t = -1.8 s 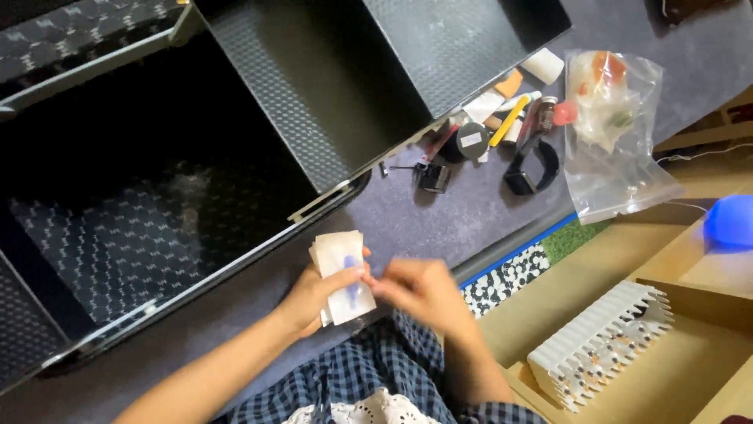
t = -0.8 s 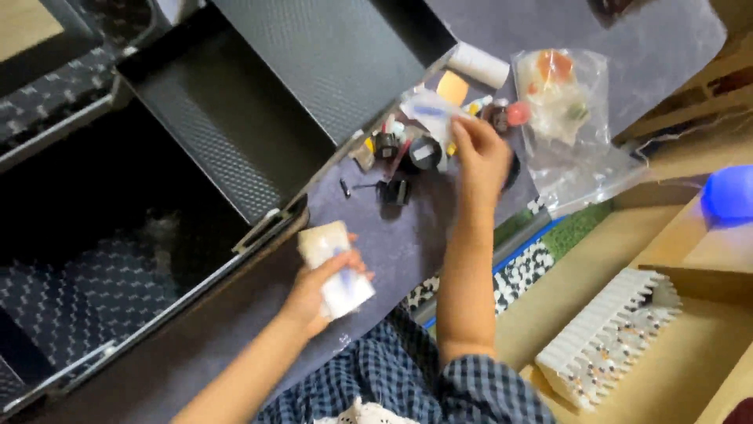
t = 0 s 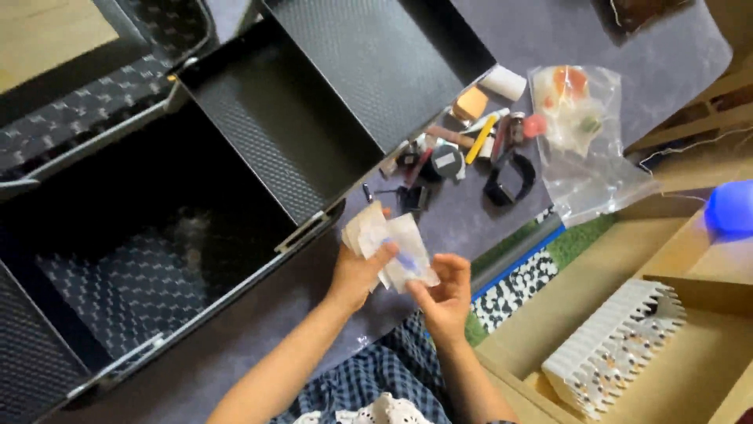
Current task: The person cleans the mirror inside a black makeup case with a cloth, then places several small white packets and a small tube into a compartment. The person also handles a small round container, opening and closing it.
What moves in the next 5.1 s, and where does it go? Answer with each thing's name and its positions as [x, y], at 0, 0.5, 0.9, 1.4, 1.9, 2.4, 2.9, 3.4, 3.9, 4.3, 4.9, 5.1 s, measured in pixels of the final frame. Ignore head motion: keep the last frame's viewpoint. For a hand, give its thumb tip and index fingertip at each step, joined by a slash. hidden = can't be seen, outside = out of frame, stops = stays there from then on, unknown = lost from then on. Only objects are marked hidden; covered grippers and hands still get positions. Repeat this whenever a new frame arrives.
stack of white packets: [365, 233] [377, 235] [368, 229] [370, 231] [368, 225] [371, 232] [362, 230] [382, 239] [380, 237] [363, 229] [367, 232] [372, 237]
white packet with blue item: [405, 253] [400, 260] [397, 254] [396, 260] [396, 254] [400, 258] [394, 252] [401, 260] [395, 263] [388, 247] [395, 254] [400, 252]
left hand: [397, 237]/[382, 213] [407, 244]/[395, 219] [392, 234]/[382, 215] [393, 236]/[386, 218] [393, 237]/[386, 216] [393, 238]/[391, 218] [383, 231]/[382, 213] [402, 248]/[397, 226] [394, 242]/[393, 226] [383, 235]/[381, 221] [392, 236]/[388, 219] [398, 238]/[391, 219]
right hand: [411, 279]/[443, 255] [405, 264]/[412, 247] [400, 257]/[406, 254] [391, 259]/[392, 257] [389, 254]/[394, 254] [396, 248]/[400, 255] [405, 241]/[396, 242] [417, 238]/[410, 261] [414, 236]/[415, 270] [399, 258]/[400, 289] [405, 258]/[397, 270] [402, 259]/[401, 258]

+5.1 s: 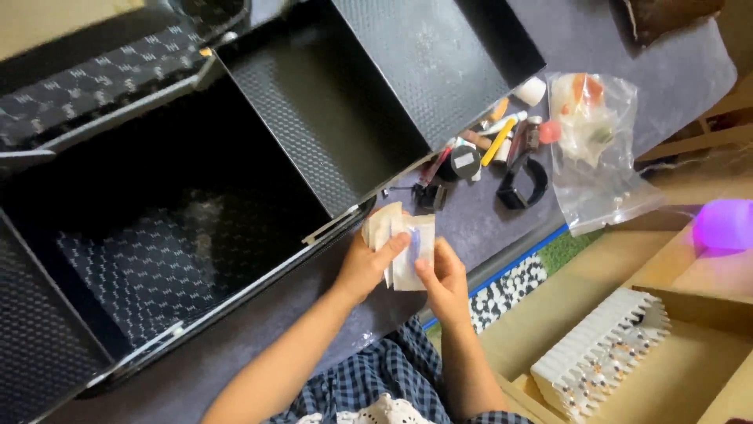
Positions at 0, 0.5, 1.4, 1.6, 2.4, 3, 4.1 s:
stack of white packets: [384, 233] [398, 227] [397, 244] [397, 244] [396, 249] [396, 251] [403, 250]
white packet with blue item: [413, 250] [413, 230] [410, 237] [405, 235] [627, 169] outside [341, 69]
left hand: [410, 236]/[403, 216] [412, 223]/[410, 214] [405, 222]/[412, 217] [404, 223]/[414, 214] [400, 224]/[404, 209] [401, 227]/[405, 210] [406, 223]/[413, 207]
right hand: [414, 257]/[412, 256] [411, 248]/[418, 228] [410, 247]/[414, 244] [403, 247]/[408, 238] [602, 185]/[621, 178] [436, 36]/[441, 9] [398, 92]/[391, 67]

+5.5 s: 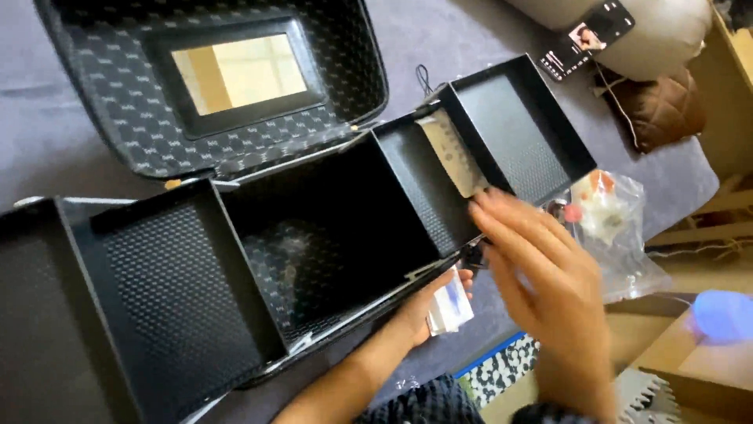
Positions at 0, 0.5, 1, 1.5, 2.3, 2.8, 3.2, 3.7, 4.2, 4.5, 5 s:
white packet with blue item: hidden [452, 284] [501, 240] [438, 166] [440, 159] stops
white packet with blue item: hidden hidden hidden hidden hidden [450, 287] [589, 263] [415, 156] [424, 143] [416, 162] [416, 162]
left hand: [452, 272]/[461, 267] [450, 268]/[450, 265] [448, 267]/[450, 262] [454, 274]/[457, 268] [442, 270]/[457, 266] [442, 266]/[452, 264] [441, 262]/[450, 260] [441, 264]/[453, 266] [440, 263]/[451, 265] [435, 263]/[454, 265] [445, 266]/[448, 255]
right hand: [484, 249]/[472, 217] [449, 299]/[462, 284] [530, 268]/[555, 269] [439, 186]/[443, 166] [527, 269]/[530, 256] [461, 300]/[463, 297] [593, 291]/[609, 294] [429, 193]/[432, 189] [420, 195]/[416, 163] [503, 244]/[493, 214] [452, 304]/[463, 287]

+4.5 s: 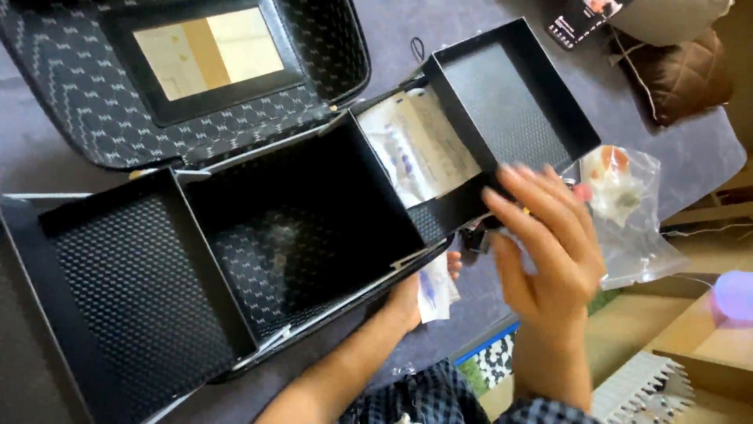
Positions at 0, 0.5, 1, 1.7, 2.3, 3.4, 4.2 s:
stack of white packets: [435, 289] [441, 283] [439, 279] [442, 286] [442, 287] [440, 284] [424, 306]
white packet with blue item: hidden [443, 280] [573, 269] [400, 154] [395, 147] [396, 144] [406, 162]
left hand: [433, 250]/[452, 252] [442, 253]/[447, 242] [431, 247]/[444, 244] [438, 248]/[451, 252] [440, 248]/[450, 250] [438, 247]/[450, 249] [456, 316]/[457, 295]
right hand: [488, 234]/[479, 201] [449, 293]/[461, 275] [590, 274]/[600, 279] [413, 199]/[401, 161] [413, 201]/[401, 175] [405, 178]/[417, 182] [526, 316]/[524, 312]

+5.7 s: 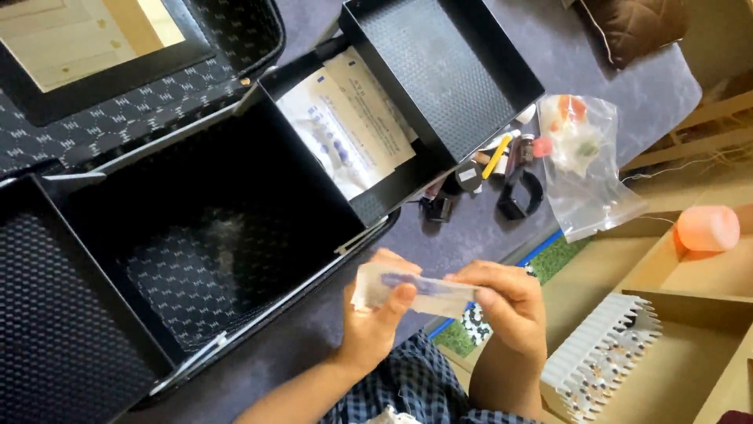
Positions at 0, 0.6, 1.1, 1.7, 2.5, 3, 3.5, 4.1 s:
stack of white packets: [386, 291] [387, 293] [415, 281] [408, 274] [410, 277] [411, 276] [409, 280] [402, 275]
white packet with blue item: [420, 290] [455, 276] [317, 121] [315, 118] [328, 128] stops
left hand: [412, 288]/[416, 278] [419, 294]/[422, 270] [440, 279]/[444, 270] [434, 270]/[441, 263] [431, 272]/[441, 265] [424, 259]/[436, 250] [397, 239]/[409, 233] [390, 235]/[403, 232]
right hand: [477, 298]/[449, 285] [489, 273]/[487, 263] [358, 162]/[345, 148] [366, 179]/[328, 158] [386, 142]/[373, 112] [395, 167]/[384, 151] [441, 306]/[428, 274] [417, 292]/[413, 274]

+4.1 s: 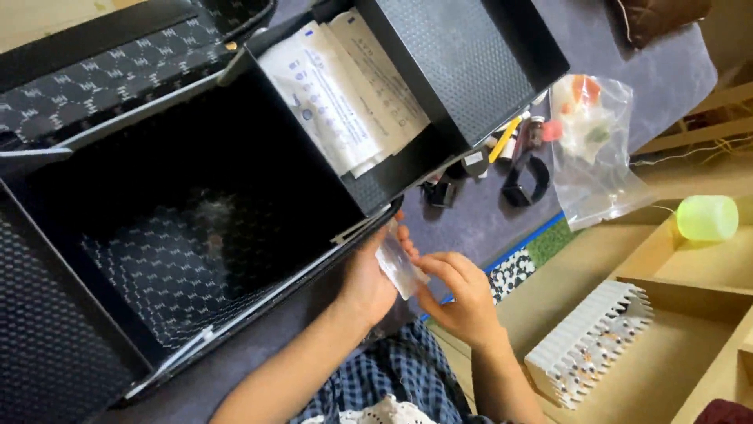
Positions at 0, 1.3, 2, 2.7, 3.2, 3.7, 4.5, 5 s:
stack of white packets: [400, 263] [415, 258] [439, 255] [454, 266] [408, 158] [307, 94] [310, 98] [327, 102]
left hand: [387, 221]/[401, 217] [425, 251]/[435, 236] [428, 248]/[438, 234] [430, 257]/[435, 252] [438, 257]/[444, 235] [451, 278]/[455, 249] stops
right hand: [414, 282]/[411, 263] [447, 275]/[449, 267] [470, 258]/[468, 254] [476, 276]/[487, 256] [466, 193]/[463, 183] [345, 141]/[343, 146] [340, 166]/[316, 97] [431, 164]/[423, 167]

